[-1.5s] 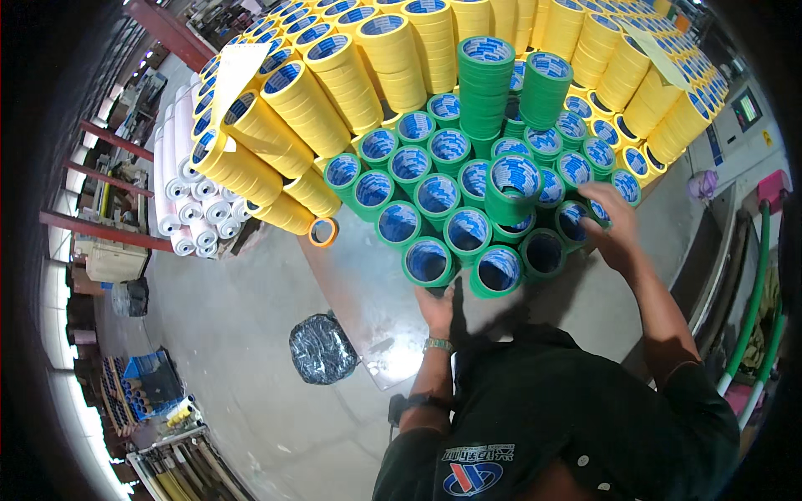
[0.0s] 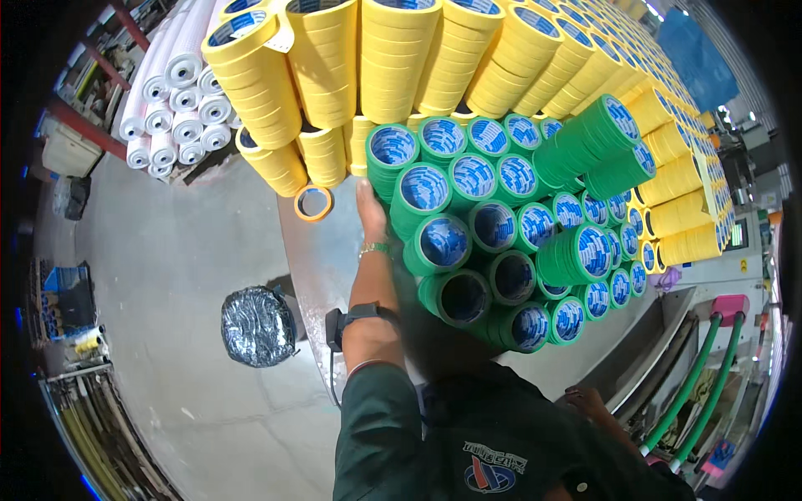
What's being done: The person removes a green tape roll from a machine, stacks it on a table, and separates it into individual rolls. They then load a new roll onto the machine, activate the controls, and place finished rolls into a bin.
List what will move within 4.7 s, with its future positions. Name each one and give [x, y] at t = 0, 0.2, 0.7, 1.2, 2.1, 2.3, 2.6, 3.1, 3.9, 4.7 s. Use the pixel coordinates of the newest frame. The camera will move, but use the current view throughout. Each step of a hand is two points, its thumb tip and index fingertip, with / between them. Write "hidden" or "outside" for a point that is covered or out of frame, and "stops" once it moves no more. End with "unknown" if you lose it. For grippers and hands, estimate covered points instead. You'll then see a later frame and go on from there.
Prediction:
short stack of green tape rolls: [576, 256] [576, 256] [576, 256] [576, 256] [572, 248] [569, 247] [618, 231] [649, 133] [638, 129] [640, 131]
left hand: [360, 183]/[367, 175] [378, 216]/[374, 210] [370, 286]/[371, 280] [366, 347]/[343, 333] [547, 282]/[542, 239] [547, 282]/[545, 240] [597, 266]/[593, 219] [637, 173]/[633, 126] [629, 175]/[616, 123] [599, 197]/[595, 154]
right hand: [567, 399]/[567, 393] [561, 406]/[562, 398] [544, 409]/[544, 403] [555, 403]/[553, 401] [593, 299]/[603, 269] [580, 286]/[583, 270] [629, 273]/[636, 265] [662, 164]/[661, 156] [657, 161]/[656, 152] [670, 166]/[669, 156]

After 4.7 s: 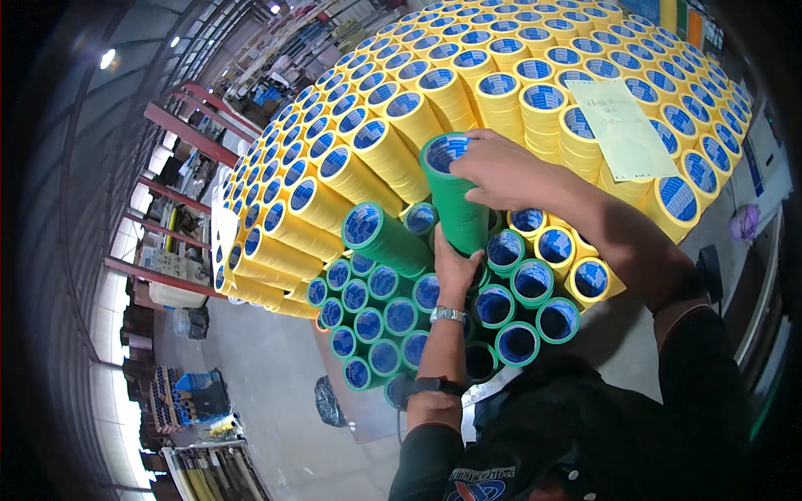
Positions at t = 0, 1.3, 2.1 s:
short stack of green tape rolls: [452, 172] [388, 416] [375, 404]
left hand: [481, 252]/[445, 220] [424, 423]/[402, 416] [403, 411]/[365, 399]
right hand: [476, 196]/[471, 184] [392, 431]/[392, 431] [393, 417]/[389, 416]

